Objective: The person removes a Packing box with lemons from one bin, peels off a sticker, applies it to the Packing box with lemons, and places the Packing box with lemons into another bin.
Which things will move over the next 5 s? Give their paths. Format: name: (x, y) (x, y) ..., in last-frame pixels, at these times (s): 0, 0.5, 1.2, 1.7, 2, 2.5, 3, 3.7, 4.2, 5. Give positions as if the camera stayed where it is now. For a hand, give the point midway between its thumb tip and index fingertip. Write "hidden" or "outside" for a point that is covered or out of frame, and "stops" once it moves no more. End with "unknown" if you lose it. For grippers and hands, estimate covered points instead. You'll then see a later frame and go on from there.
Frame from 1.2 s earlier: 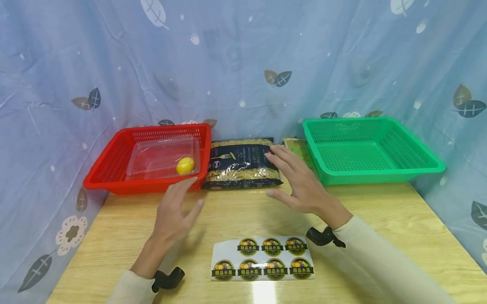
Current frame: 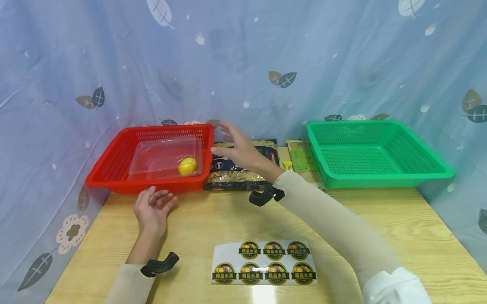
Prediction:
clear plastic box with a lemon: (167, 159) (167, 159) (167, 159) (167, 159) (161, 160) (152, 159) (153, 150) (168, 132) (187, 127) (234, 140)
left hand: (154, 189) (142, 183) (139, 185) (139, 186) (139, 186) (139, 185) (140, 187) (141, 186) stops
right hand: (215, 134) (195, 133) (183, 133) (186, 149) (185, 154) (179, 153) (179, 143) (208, 116) (233, 111) (280, 129)

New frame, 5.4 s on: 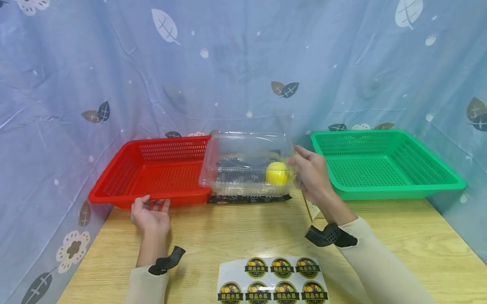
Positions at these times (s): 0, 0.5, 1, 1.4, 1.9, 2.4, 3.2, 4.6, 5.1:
clear plastic box with a lemon: (248, 163) (255, 181) (260, 202) (260, 211) (262, 213) (262, 216) stops
left hand: (145, 197) (145, 197) (145, 196) (145, 197) (146, 195) (147, 197) (171, 214) (237, 285) (238, 285)
right hand: (296, 152) (300, 171) (305, 191) (303, 199) (303, 204) (302, 208) (310, 210) (258, 278) (262, 280)

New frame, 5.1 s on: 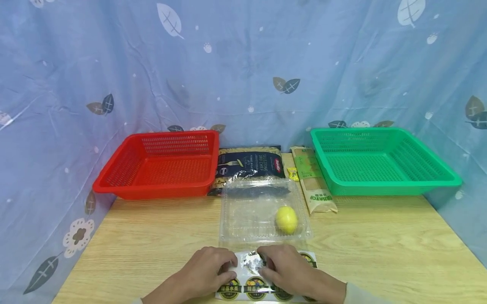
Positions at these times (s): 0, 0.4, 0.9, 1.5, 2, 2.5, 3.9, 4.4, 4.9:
round black and gold fruit sticker: (254, 262) (254, 262) (254, 263) (255, 263) (258, 256) (262, 235) (263, 200) stops
left hand: (237, 274) (237, 274) (238, 273) (238, 272) (233, 275) (232, 262) (257, 205) stops
right hand: (260, 270) (258, 265) (260, 262) (261, 263) (265, 256) (271, 234) (270, 197) (267, 196) (265, 198)

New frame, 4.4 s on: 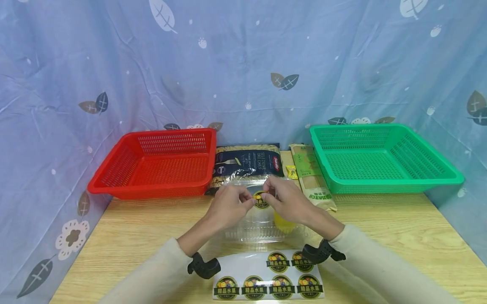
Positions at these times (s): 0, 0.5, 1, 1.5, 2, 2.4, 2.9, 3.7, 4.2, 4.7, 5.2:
left hand: (255, 204) (252, 206) (251, 205) (249, 205) (250, 206) (245, 206) (231, 202) (219, 200) (218, 198) (220, 200) (222, 202)
right hand: (265, 196) (263, 198) (264, 200) (267, 193) (269, 190) (270, 189) (287, 184) (340, 173) (394, 165) (437, 172) (427, 184)

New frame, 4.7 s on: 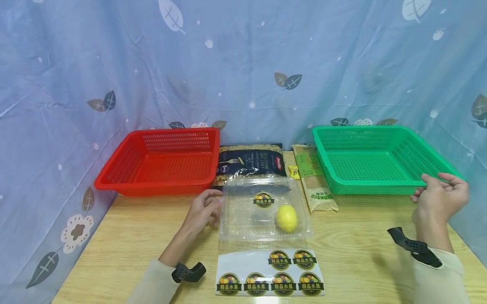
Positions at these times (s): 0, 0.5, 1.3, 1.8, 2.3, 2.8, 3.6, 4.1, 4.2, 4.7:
clear plastic box with a lemon: (264, 210) (264, 210) (265, 210) (266, 209) (275, 203) (284, 183) (305, 156) (332, 149) (334, 148) (353, 147)
round black and gold fruit sticker: (263, 200) (263, 200) (263, 200) (265, 200) (275, 194) (283, 175) (304, 146) (330, 136) (332, 136) (350, 137)
left hand: (223, 198) (225, 200) (227, 202) (227, 202) (234, 193) (243, 175) (265, 147) (290, 136) (293, 136) (313, 143)
right hand: (438, 174) (429, 185) (424, 186) stops

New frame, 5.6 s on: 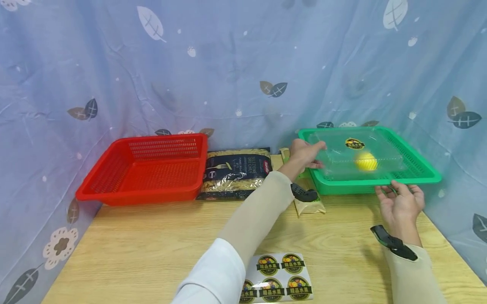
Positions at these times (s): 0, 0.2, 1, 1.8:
clear plastic box with a lemon: (355, 152) (355, 155) (351, 159) (351, 161)
round black and gold fruit sticker: (355, 144) (354, 148) (350, 154) (350, 155)
left hand: (321, 149) (324, 150) (328, 154) (327, 157)

